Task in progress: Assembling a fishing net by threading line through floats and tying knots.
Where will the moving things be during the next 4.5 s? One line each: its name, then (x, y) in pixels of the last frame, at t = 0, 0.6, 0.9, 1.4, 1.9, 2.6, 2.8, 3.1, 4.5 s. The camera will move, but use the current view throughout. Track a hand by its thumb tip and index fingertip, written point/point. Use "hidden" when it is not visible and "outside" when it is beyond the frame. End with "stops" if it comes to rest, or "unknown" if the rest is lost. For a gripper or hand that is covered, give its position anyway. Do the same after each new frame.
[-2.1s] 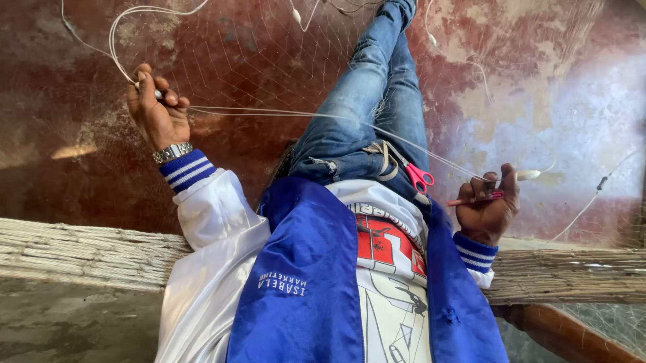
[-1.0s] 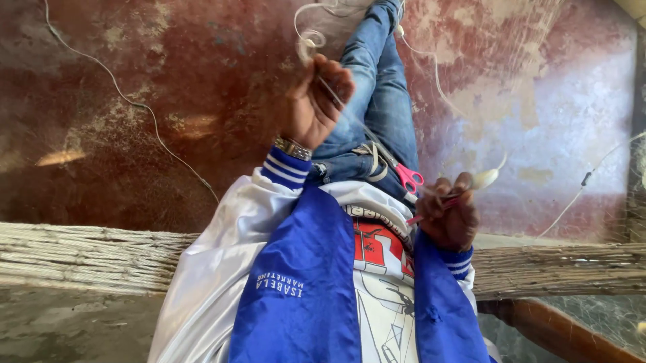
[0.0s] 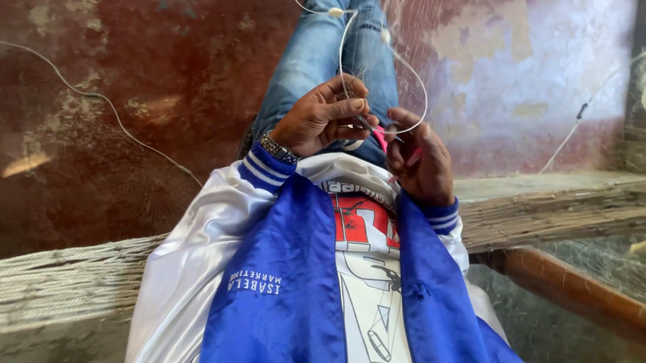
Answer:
fishing net with white float line: (384, 131) (381, 133) (381, 126) (383, 127) (376, 125) (322, 109) (315, 112) (311, 110) (359, 122)
pink netting needle: (409, 163) (413, 155) (414, 153) (414, 152) (407, 155) (416, 156) (410, 157) (407, 158) (391, 147)
left hand: (362, 102)/(365, 91) (364, 108)/(363, 98) (359, 101)/(360, 93) (356, 99)/(359, 94) (331, 77)/(344, 79) (210, 53)/(217, 46) (206, 69)/(209, 62) (210, 76)/(212, 68) (342, 119)/(374, 104)
right hand: (425, 127)/(393, 111) (404, 135)/(400, 123) (406, 125)/(402, 120) (413, 122)/(407, 124) (410, 123)/(399, 125) (427, 123)/(420, 122) (421, 123)/(414, 121) (424, 127)/(418, 132) (376, 124)/(374, 114)

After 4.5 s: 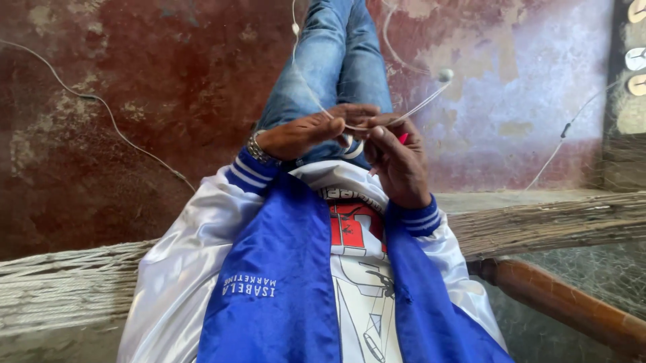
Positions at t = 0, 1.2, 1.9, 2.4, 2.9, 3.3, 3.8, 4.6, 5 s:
fishing net with white float line: (361, 128) (263, 119) (340, 112) (340, 103) (278, 105) (290, 116) (291, 118) (286, 87) (317, 77)
pink netting needle: (391, 153) (377, 149) (384, 145) (385, 145) (409, 144) (428, 166) (428, 164) (423, 168) (396, 167)
left hand: (346, 124)/(376, 112) (75, 42)/(107, 49) (286, 80)/(303, 77) (272, 68)/(291, 84) (54, 51)/(82, 50) (74, 63)/(98, 66) (87, 61)/(105, 63) (98, 57)/(105, 57) (240, 57)/(274, 65)
right hand: (377, 131)/(376, 122) (364, 122)/(360, 116) (373, 120)/(385, 112) (386, 114)/(395, 113) (420, 109)/(435, 109) (443, 124)/(444, 120) (455, 132)/(453, 130) (449, 133)/(447, 130) (401, 136)/(389, 131)

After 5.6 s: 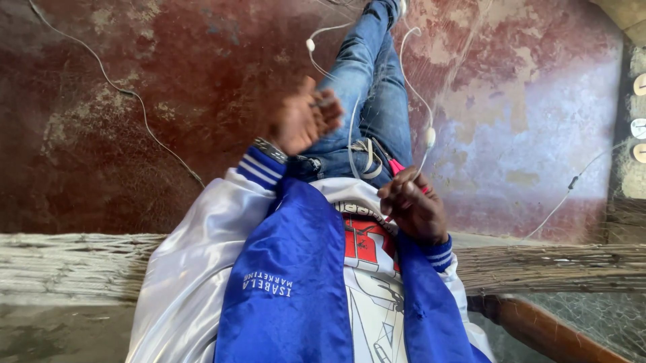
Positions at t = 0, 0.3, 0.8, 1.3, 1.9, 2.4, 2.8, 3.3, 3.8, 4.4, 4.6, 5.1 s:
fishing net with white float line: (351, 131) (349, 150) (339, 131) (305, 136) (303, 133) (302, 132) (301, 141) (288, 130) (277, 60) (276, 51) (262, 47) (310, 46)
pink netting needle: (409, 204) (409, 225) (447, 203) (426, 197) (431, 199) (431, 202) (427, 204) (426, 194) (407, 149) (388, 135) (382, 142) (373, 144)
left hand: (306, 78)/(332, 92) (351, 71)/(386, 99) (211, 33)/(222, 34) (118, 57)/(135, 53) (107, 64)/(120, 60) (99, 68)/(105, 81) (77, 65)/(82, 81) (39, 40)/(56, 63) outside outside outside (200, 13)/(189, 0)
right hand: (407, 186)/(398, 181) (401, 225)/(388, 220) (471, 175)/(467, 172) (449, 166)/(439, 162) (452, 171)/(457, 170) (464, 175)/(453, 173) (449, 177)/(442, 173) (425, 174)/(433, 165) (409, 131)/(408, 129) (374, 111)/(382, 107) (370, 114)/(375, 113) (361, 113)/(361, 111)

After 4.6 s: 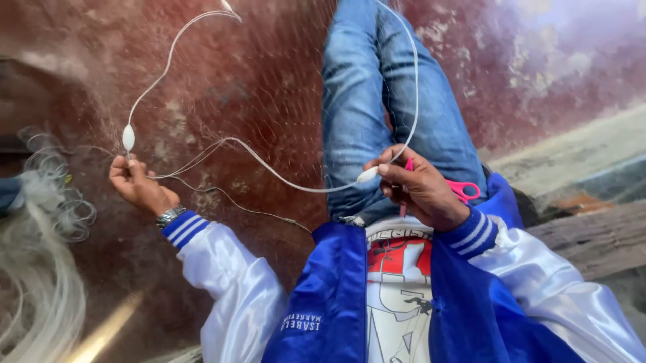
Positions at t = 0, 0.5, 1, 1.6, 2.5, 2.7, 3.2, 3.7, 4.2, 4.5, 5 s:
fishing net with white float line: (257, 159) (287, 163) (352, 188) (340, 186) (359, 184) (357, 191) (364, 187) (349, 198) (349, 200) (352, 199) (350, 187)
pink netting needle: (406, 187) (398, 198) (413, 197) (483, 167) (505, 171) (509, 170) (515, 169) (499, 171) (500, 171) (501, 171) (505, 167)
left hand: (132, 162)/(121, 160) (203, 163)/(191, 160) (313, 200)/(337, 175) (152, 245)/(165, 239) (191, 212)/(205, 207) (186, 217)/(199, 212) (197, 212)/(208, 208) (173, 238)/(182, 232) (174, 237)/(186, 235) stops
right hand: (379, 168)/(383, 160) (367, 181)/(367, 174) (392, 171)/(392, 161) (497, 125)/(508, 119) (516, 138)/(524, 135) (523, 139)/(529, 136) (541, 125)/(532, 138) (509, 141)/(507, 130) (518, 146)/(512, 133) (513, 130)/(513, 136) (519, 131)/(516, 125)

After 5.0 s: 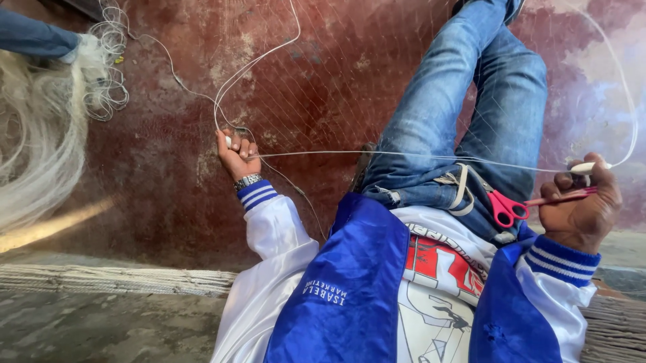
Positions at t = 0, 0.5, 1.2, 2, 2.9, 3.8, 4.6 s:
fishing net with white float line: (404, 154) (406, 160) (396, 141) (440, 171) (366, 164) (436, 168) (410, 144)
pink netting needle: (561, 197) (566, 197) (551, 194) (475, 200) (466, 198) (464, 199) (569, 177)
left hand: (217, 131)/(228, 134) (220, 130)/(229, 133) (246, 111)/(249, 112) (408, 145)/(433, 157) (263, 110)/(275, 115) (421, 160)/(444, 154) (209, 128)/(223, 130)
right hand: (595, 166)/(592, 161) (606, 176)/(598, 170) (556, 166)/(566, 154) (469, 173)/(465, 160) (454, 171)/(451, 160) (460, 171)/(449, 162) (621, 147)/(631, 150)

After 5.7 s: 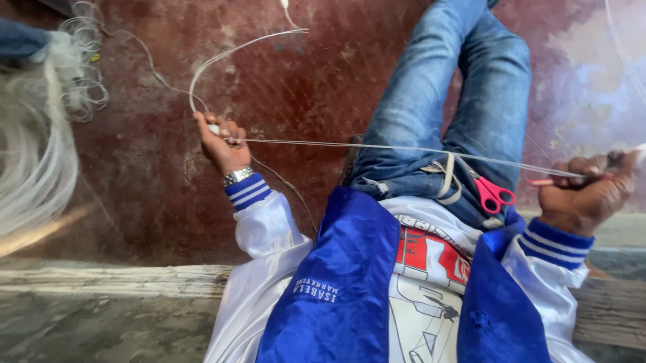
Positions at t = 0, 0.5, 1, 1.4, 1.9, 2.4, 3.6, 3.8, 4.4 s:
fishing net with white float line: (394, 147) (387, 148) (392, 138) (383, 148) (391, 155) (380, 147) (472, 152) (463, 142) (385, 136)
pink netting needle: (570, 180) (563, 180) (553, 174) (558, 196) (570, 197) (563, 200) (500, 176) (511, 170) (534, 155)
left hand: (195, 114)/(213, 120) (187, 118)/(206, 125) (166, 124)/(186, 127) (158, 131)/(177, 132) (162, 136)/(181, 133) (153, 124)/(171, 120) (455, 146)/(455, 134) (420, 134)/(419, 137) (192, 140)/(210, 133)
right hand: (640, 151)/(612, 163) (629, 151)/(602, 158) (595, 138)/(587, 146) (601, 167)/(591, 173) (615, 175)/(610, 166) (609, 169)/(599, 170) (472, 165)/(489, 150) (506, 143)/(506, 134) (579, 118)/(581, 120)

